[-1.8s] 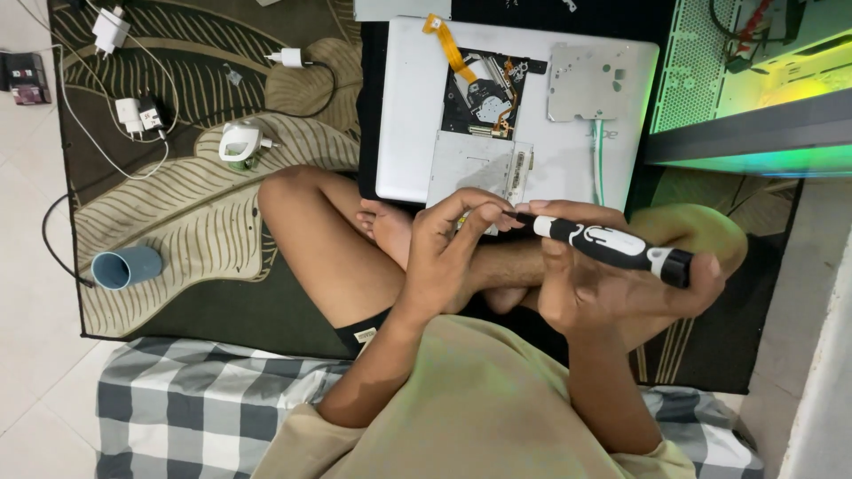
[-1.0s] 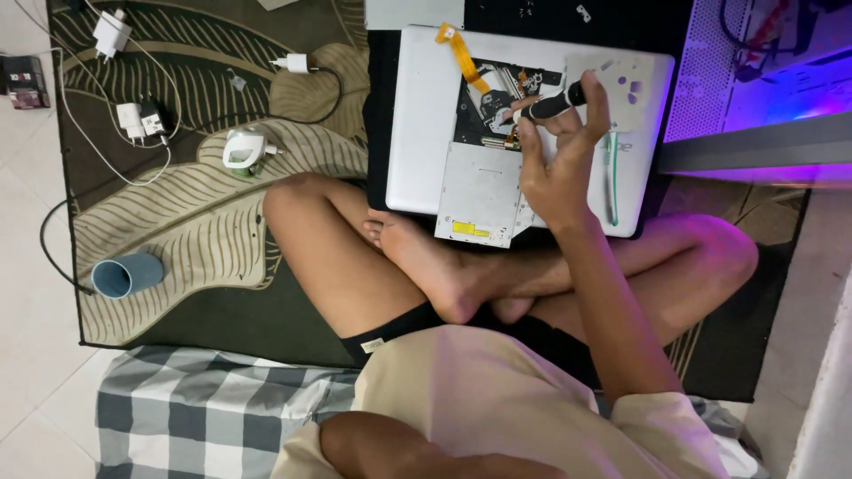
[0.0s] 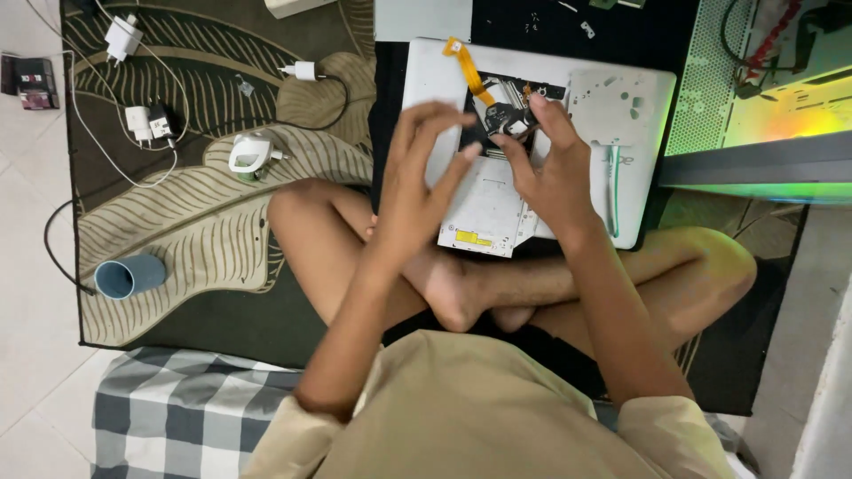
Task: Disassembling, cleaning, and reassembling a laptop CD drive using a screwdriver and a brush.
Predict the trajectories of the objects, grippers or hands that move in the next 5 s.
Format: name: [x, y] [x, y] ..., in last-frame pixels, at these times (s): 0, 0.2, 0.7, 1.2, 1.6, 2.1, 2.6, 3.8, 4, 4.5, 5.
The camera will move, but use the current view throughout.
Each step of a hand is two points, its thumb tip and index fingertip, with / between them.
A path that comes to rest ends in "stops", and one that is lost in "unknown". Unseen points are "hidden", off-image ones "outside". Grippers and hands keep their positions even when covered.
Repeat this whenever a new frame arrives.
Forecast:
left hand: [477, 155]/[478, 128] [486, 144]/[495, 110] [487, 141]/[501, 120] [486, 142]/[502, 121] stops
right hand: [506, 134]/[538, 102] [514, 133]/[537, 98] [500, 133]/[524, 93] [507, 137]/[531, 97] [494, 135]/[525, 83] [489, 136]/[508, 92] [496, 136]/[515, 84] [497, 140]/[514, 93] [490, 138]/[515, 91] [503, 132]/[520, 84] [510, 134]/[526, 86]

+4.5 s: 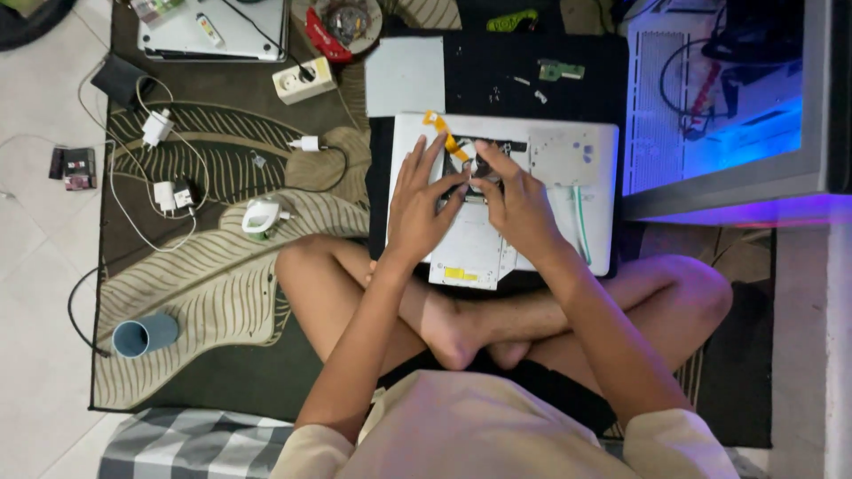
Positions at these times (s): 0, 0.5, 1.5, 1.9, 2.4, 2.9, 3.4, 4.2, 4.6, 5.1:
black and white screwdriver: [479, 165] [481, 163] [476, 169] [552, 193] [536, 212] [540, 250] stops
left hand: [467, 191]/[472, 178] [465, 191]/[473, 177] [466, 191]/[474, 177] [464, 188]/[470, 166] [466, 190]/[478, 172] [468, 187]/[475, 169] [467, 183]/[473, 166] [456, 174]/[443, 158] [454, 137]/[439, 137] [458, 173]/[465, 165]
right hand: [474, 181]/[481, 142] [479, 182]/[485, 142] [479, 184]/[492, 141] [540, 212]/[574, 161] [527, 233]/[534, 198] [471, 281]/[479, 250] [459, 310]/[461, 268] [472, 301]/[477, 274] [481, 254]/[482, 235] [515, 181]/[512, 177]

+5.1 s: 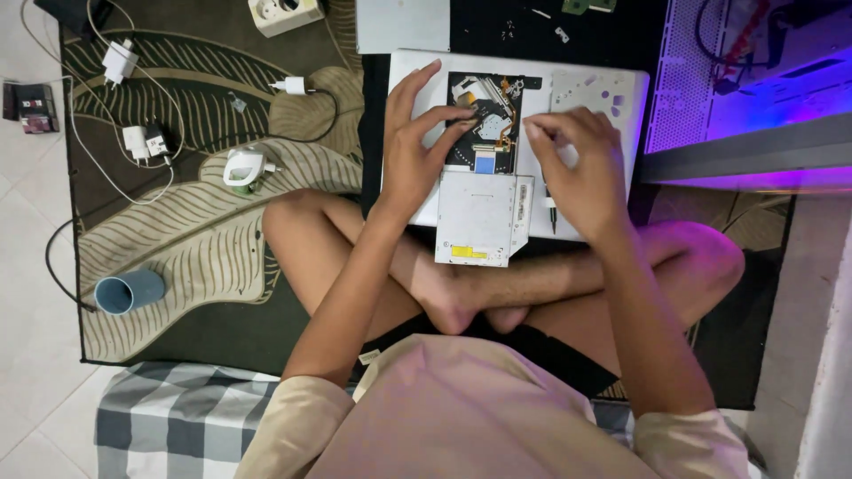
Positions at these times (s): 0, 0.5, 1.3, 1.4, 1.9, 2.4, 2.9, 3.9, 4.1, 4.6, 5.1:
left hand: [463, 121]/[472, 112] [472, 126]/[474, 119] [470, 160]/[463, 128] [470, 160]/[461, 130] [469, 161]/[456, 131] [471, 158]/[461, 137] [472, 157]/[458, 140] [479, 151]/[461, 132] [477, 152]/[461, 133] [481, 151]/[462, 124] [481, 149]/[456, 115]
right hand: [529, 133]/[525, 129] [484, 143]/[490, 143] [488, 141]/[490, 134] [487, 140]/[489, 134] [489, 142]/[494, 138] [491, 144]/[497, 129] [488, 137]/[493, 130] [495, 141]/[494, 139] stops

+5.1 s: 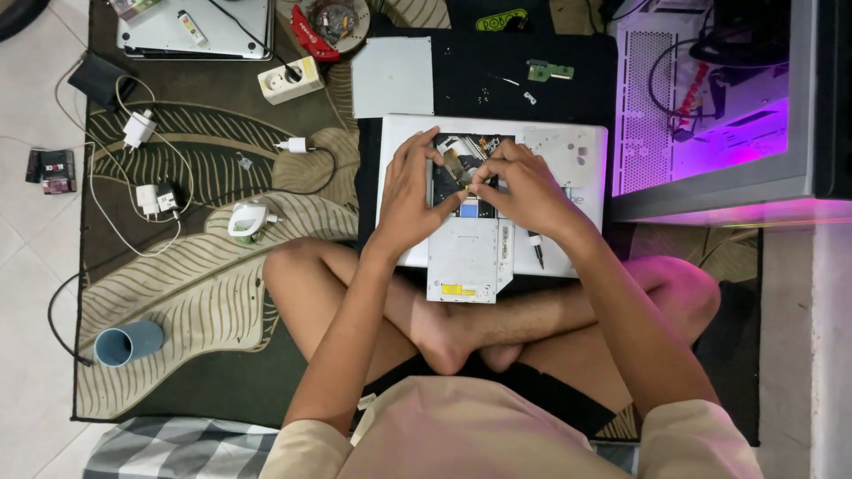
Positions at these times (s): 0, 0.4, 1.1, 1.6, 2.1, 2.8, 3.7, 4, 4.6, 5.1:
opened laptop CD drive: [470, 217] [470, 217] [470, 218] [469, 216] [470, 215] [474, 197] [473, 187] [469, 200] [463, 213] [469, 216]
left hand: [466, 194]/[442, 166] [465, 195]/[443, 165] [464, 195]/[443, 164] [465, 195]/[444, 165] [465, 194]/[443, 164] [449, 175]/[450, 159] [444, 172]/[446, 158] [444, 178]/[443, 160] [465, 183]/[449, 166] [476, 190]/[457, 154]
right hand: [478, 190]/[479, 191] [478, 189]/[478, 191] [478, 189]/[479, 190] [477, 189]/[478, 189] [480, 187]/[479, 184] [561, 9]/[551, 4] [547, 22]/outside outside [639, 284]/[642, 271] [570, 226]/[591, 229]

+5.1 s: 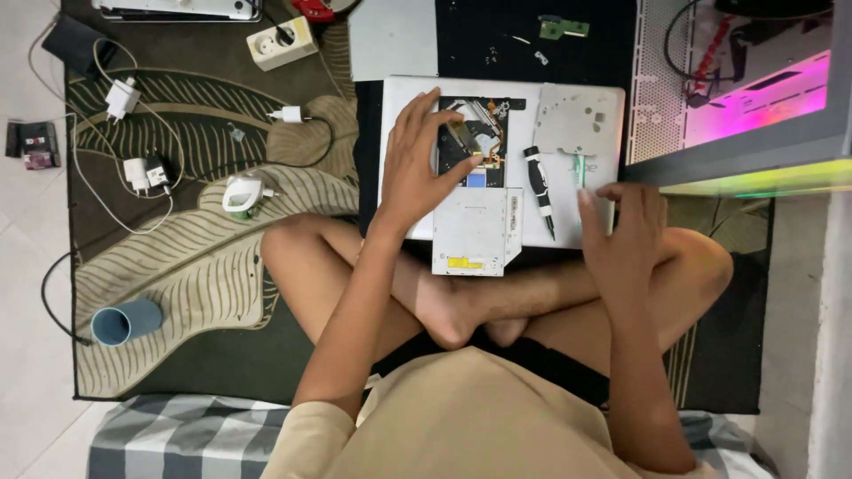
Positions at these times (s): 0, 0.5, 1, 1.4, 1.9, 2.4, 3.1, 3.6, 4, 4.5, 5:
green and white toothbrush: [580, 173] [607, 192] [619, 195] [594, 210] [592, 210] [641, 222] [623, 233] [621, 232] [643, 226] [569, 136] [546, 128]
perforated metal plate: [574, 121] [574, 121] [583, 142] [569, 145] stops
left hand: [483, 159]/[462, 120] [478, 146]/[458, 115] [471, 141]/[459, 118] [470, 144]/[459, 118] [473, 147]/[454, 110] [475, 121]/[453, 97] [459, 134]/[449, 99] [453, 116]/[452, 99] [460, 96]/[457, 79] [467, 158]/[430, 107] [468, 157]/[436, 110]
right hand: [580, 196]/[603, 199] [598, 188]/[613, 192] [632, 206]/[623, 187] [606, 216]/[611, 217] [615, 224]/[614, 237] [648, 251]/[646, 255] [632, 255]/[631, 253] [631, 253]/[629, 257] [647, 249]/[646, 248] [579, 158]/[589, 163] [544, 139]/[555, 129]

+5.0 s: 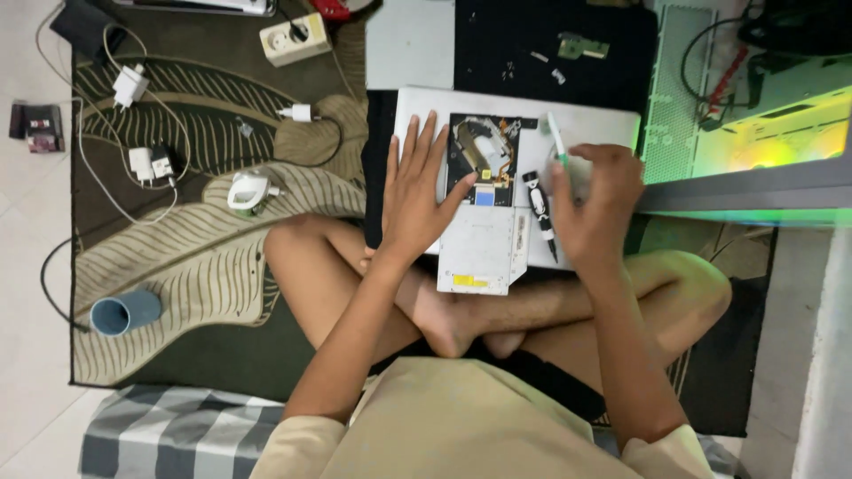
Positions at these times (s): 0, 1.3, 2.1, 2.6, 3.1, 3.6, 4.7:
green and white toothbrush: [560, 153] hidden [566, 179] stops
right hand: [558, 164]/[569, 155] [488, 168]/[483, 135] [600, 284]/[617, 270] [601, 286]/[615, 277] stops

